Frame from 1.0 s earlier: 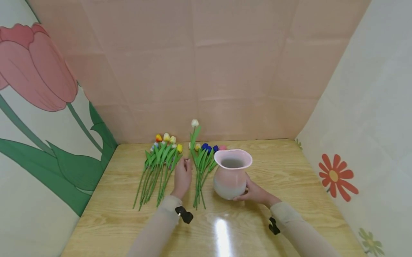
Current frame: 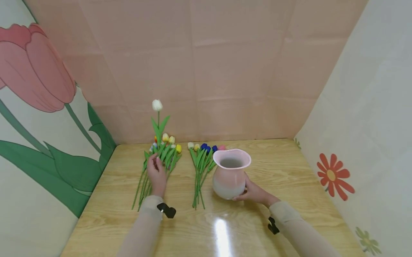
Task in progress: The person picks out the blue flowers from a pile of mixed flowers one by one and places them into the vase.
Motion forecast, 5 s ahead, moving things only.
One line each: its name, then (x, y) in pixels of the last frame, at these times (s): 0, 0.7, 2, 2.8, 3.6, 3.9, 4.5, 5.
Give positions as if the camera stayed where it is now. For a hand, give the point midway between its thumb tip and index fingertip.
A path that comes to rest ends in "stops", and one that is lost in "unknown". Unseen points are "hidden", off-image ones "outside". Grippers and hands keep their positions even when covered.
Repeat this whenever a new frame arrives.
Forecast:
white tulip: (159, 141) (148, 157) (154, 162) stops
pale yellow tulip: (196, 170) (196, 170) (196, 170) (196, 170) (193, 168) (191, 167) (192, 153) (180, 151)
left hand: (169, 156) (158, 168) (164, 168) (207, 184) (202, 178) (199, 173) (198, 163) (190, 163)

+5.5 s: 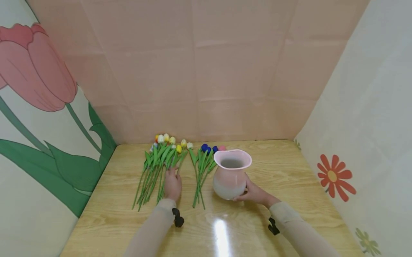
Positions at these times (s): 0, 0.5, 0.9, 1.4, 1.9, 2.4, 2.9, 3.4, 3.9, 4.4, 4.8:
white tulip: (195, 167) (195, 167) (195, 167) (195, 167) (195, 167) (191, 165) (189, 156) (183, 144) (176, 156) (175, 161) (175, 164)
left hand: (189, 170) (190, 175) (194, 173) (205, 171) (208, 179) (203, 173) (200, 164) (191, 161) (185, 164) (187, 171) (185, 173)

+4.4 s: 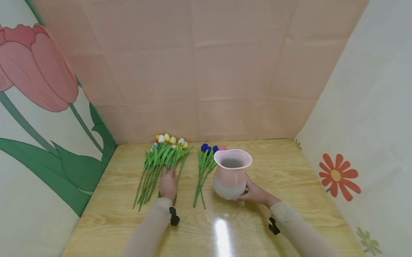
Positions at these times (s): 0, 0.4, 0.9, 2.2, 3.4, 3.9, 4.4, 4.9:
blue tulip: (202, 172) (202, 172) (202, 172) (202, 172) (200, 137) (205, 134) (208, 134) (214, 133)
left hand: (187, 171) (186, 173) (188, 169) (208, 182) (205, 152) (209, 150) (210, 151) (215, 151)

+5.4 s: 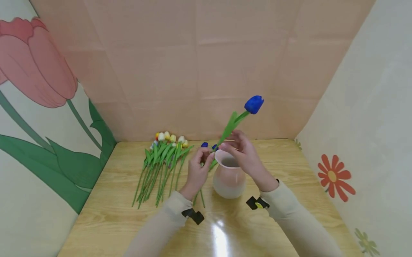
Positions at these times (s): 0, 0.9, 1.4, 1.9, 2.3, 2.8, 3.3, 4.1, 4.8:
blue tulip: (225, 134) (278, 137) (264, 147) (244, 159) (238, 162) (228, 162) stops
left hand: (224, 153) (208, 150) (205, 152) (205, 155) (206, 155) (206, 155) (207, 156) (205, 157) (209, 178)
right hand: (235, 138) (288, 130) (275, 141) (254, 152) (250, 155) (249, 155) (256, 165) (247, 184) unknown

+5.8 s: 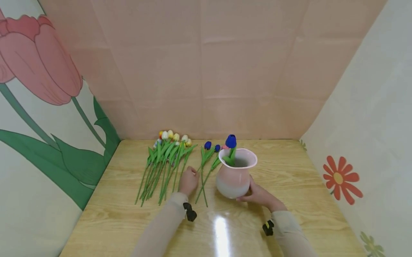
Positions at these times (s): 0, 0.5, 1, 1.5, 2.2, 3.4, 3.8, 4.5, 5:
blue tulip: (205, 163) (202, 145) (207, 129) (214, 131) (218, 136) (263, 142) (277, 140) (259, 142) (251, 149)
left hand: (208, 172) (208, 159) (209, 152) (212, 156) (216, 159) (208, 158) stops

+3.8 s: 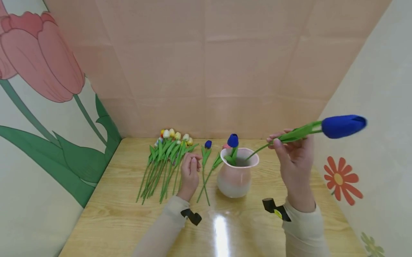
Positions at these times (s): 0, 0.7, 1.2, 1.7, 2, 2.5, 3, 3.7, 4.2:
blue tulip: (281, 140) (261, 141) (253, 149) (240, 158) stops
left hand: (208, 158) (209, 159) (209, 160) (209, 160) (209, 160) (209, 161) (211, 162) (216, 185) (212, 180)
right hand: (291, 135) (275, 137) (271, 140) (261, 150) (265, 164) (254, 182) (251, 184) stops

